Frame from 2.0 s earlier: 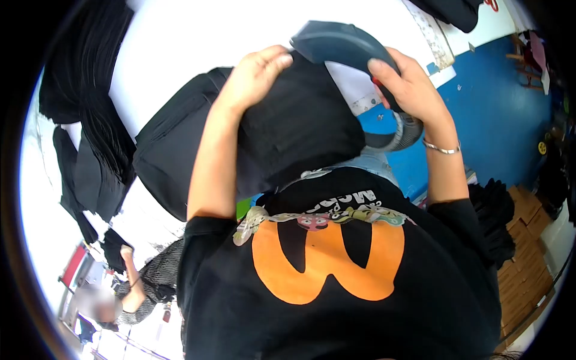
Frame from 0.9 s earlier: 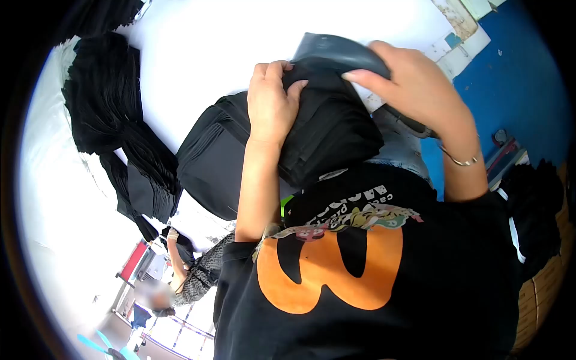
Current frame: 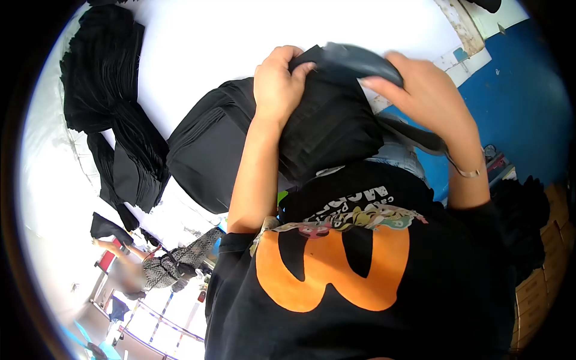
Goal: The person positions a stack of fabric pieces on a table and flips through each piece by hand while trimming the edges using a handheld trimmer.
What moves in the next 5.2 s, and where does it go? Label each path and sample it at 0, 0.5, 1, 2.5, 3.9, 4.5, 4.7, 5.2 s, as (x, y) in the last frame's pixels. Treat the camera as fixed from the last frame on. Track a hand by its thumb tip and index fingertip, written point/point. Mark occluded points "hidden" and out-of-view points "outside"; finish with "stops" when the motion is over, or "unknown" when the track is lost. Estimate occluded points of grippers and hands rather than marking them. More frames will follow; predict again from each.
dark handheld trimmer with hose: (362, 63) (381, 33) (376, 62) (322, 107) (339, 67) (352, 68) (353, 41) (354, 76)
stack of black fabric pieces: (284, 133) (284, 128) (288, 134) (268, 155) (274, 144) (272, 145) (271, 144) (273, 151)
left hand: (308, 67)/(299, 54) (299, 63)/(302, 56) (317, 68)/(311, 54) (285, 101)/(293, 91) (292, 78)/(287, 75) (292, 80)/(279, 66) (290, 86)/(282, 76) (280, 102)/(277, 94)
right hand: (371, 82)/(393, 78) (395, 56)/(401, 57) (389, 81)/(401, 79) (341, 136)/(359, 111) (352, 87)/(373, 80) (365, 87)/(383, 83) (366, 63)/(378, 68) (370, 93)/(381, 86)

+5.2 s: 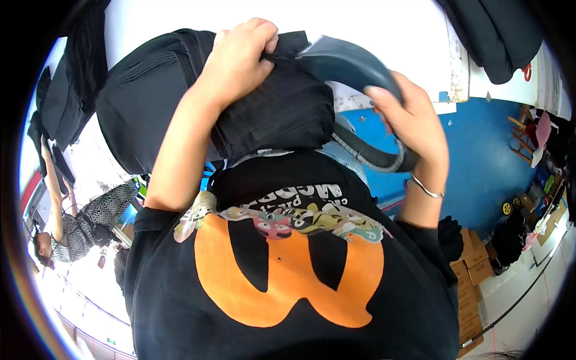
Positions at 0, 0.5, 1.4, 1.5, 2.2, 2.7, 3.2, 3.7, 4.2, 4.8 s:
dark handheld trimmer with hose: (356, 67) (374, 46) (424, 128) (420, 130) (425, 116) (417, 174) (441, 145) (433, 179) (400, 182) (491, 119)
stack of black fabric pieces: (225, 108) (218, 110) (244, 95) (244, 98) (238, 135) (228, 149) (246, 159) (255, 181) (240, 199) (185, 48)
left hand: (257, 59)/(262, 48) (234, 42)/(228, 34) (248, 62)/(250, 15) (261, 74)/(270, 37) (241, 130)/(271, 107) (258, 133)/(284, 102) (262, 149)/(285, 135) (250, 171)/(292, 166) (254, 182)/(284, 178) (74, 152)/(76, 134)
right hand: (367, 89)/(372, 88) (382, 67)/(385, 84) (430, 146)/(412, 145) (428, 148)/(408, 148) (441, 158)/(405, 154) (429, 219)/(422, 190) (456, 189)/(438, 168) (451, 208)/(437, 183) (419, 219)/(413, 194) (488, 152)/(472, 143)

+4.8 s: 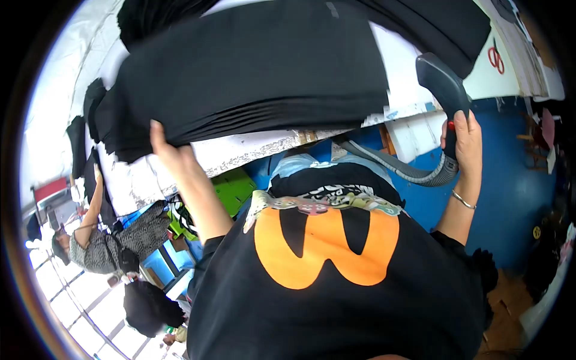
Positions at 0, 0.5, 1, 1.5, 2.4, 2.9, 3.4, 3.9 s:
dark handheld trimmer with hose: (448, 88) (296, 141) (372, 98) (420, 88) (337, 74) (392, 65) (358, 86) (423, 112)
stack of black fabric pieces: (256, 76) (257, 92) (262, 101) (285, 97) (282, 111) (281, 108) (280, 106) (281, 111)
left hand: (155, 120)/(157, 113) (235, 114)/(231, 113) (228, 135)/(214, 146) (313, 62)/(287, 59) (309, 82)/(316, 75) (297, 82)/(311, 75) (303, 76)/(316, 74) (249, 98)/(251, 79)
right hand: (455, 108)/(447, 114) (308, 157)/(324, 147) (364, 112)/(378, 122) (411, 98)/(405, 106) (337, 90)/(353, 96) (387, 77)/(388, 93) (354, 97)/(367, 104) (420, 126)/(408, 135)

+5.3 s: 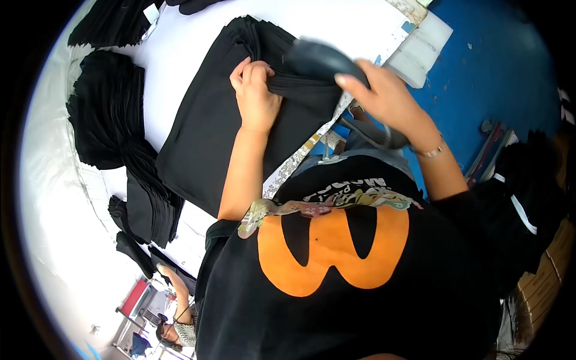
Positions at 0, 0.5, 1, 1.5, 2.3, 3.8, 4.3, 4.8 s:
dark handheld trimmer with hose: (326, 63) (328, 69) (337, 91) (359, 49) (339, 77) (331, 50) (329, 71) (307, 57)
stack of black fabric pieces: (248, 117) (236, 130) (253, 126) (266, 151) (254, 146) (266, 133) (254, 141) (249, 150)
left hand: (274, 86)/(272, 73) (282, 95)/(271, 90) (235, 88)/(202, 82) (253, 120)/(224, 107) (285, 85)/(279, 79) (291, 79)/(280, 78) (290, 84)/(280, 79) (286, 91)/(277, 91)
right hand: (343, 80)/(353, 78) (341, 95)/(358, 85) (351, 114)/(366, 97) (365, 72)/(371, 78) (350, 92)/(362, 94) (345, 52)/(358, 77) (338, 80)/(365, 89) (318, 73)/(348, 82)

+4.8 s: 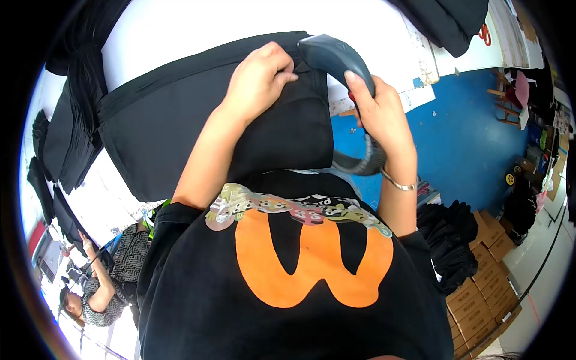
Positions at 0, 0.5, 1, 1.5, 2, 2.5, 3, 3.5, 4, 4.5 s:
dark handheld trimmer with hose: (340, 59) (355, 87) (352, 65) (350, 85) (288, 81) (311, 60) (352, 89) (352, 76) (351, 82) (344, 66)
stack of black fabric pieces: (220, 117) (221, 118) (223, 117) (218, 115) (211, 116) (204, 121) (218, 117) (220, 113) stops
left hand: (292, 75)/(284, 70) (290, 69)/(287, 63) (297, 71)/(292, 58) (274, 94)/(278, 86) (277, 108)/(270, 107) (262, 79)/(256, 61) (293, 71)/(287, 65) (289, 69)/(291, 64) (282, 79)/(280, 67) (281, 97)/(277, 92)
right hand: (345, 80)/(357, 102) (371, 93)/(367, 118) (372, 75)/(361, 102) (366, 95)/(368, 118) (281, 100)/(319, 101) (313, 82)/(341, 95) (372, 94)/(365, 118) (367, 88)/(364, 109) (363, 98)/(366, 118) (358, 81)/(359, 103)

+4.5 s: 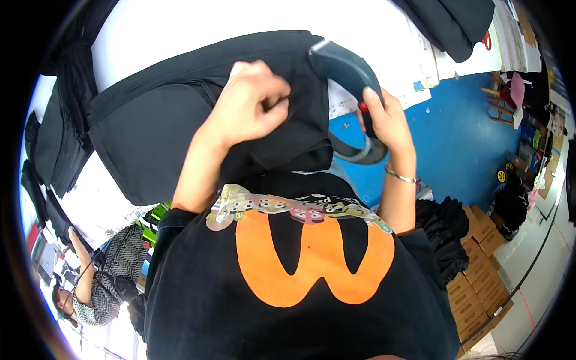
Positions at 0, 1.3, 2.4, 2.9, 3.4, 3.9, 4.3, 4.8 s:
dark handheld trimmer with hose: (348, 70) (344, 67) (293, 71) (332, 90) (371, 93) (261, 121) (258, 150) (338, 82)
stack of black fabric pieces: (216, 117) (213, 122) (203, 128) (203, 127) (203, 123) (202, 135) (199, 135) (208, 129)
left hand: (283, 101)/(279, 96) (276, 97)/(283, 87) (262, 83)/(250, 70) (251, 92)/(237, 81) (246, 121)/(257, 112) (217, 103)/(229, 93) (237, 95)/(230, 88) (292, 84)/(287, 64)
right hand: (363, 87)/(362, 108) (357, 83)/(357, 106) (293, 97)/(330, 101) (331, 112)/(356, 125) (370, 122)/(374, 127) (266, 143)/(300, 131) (261, 177)/(293, 161) (349, 100)/(346, 114)

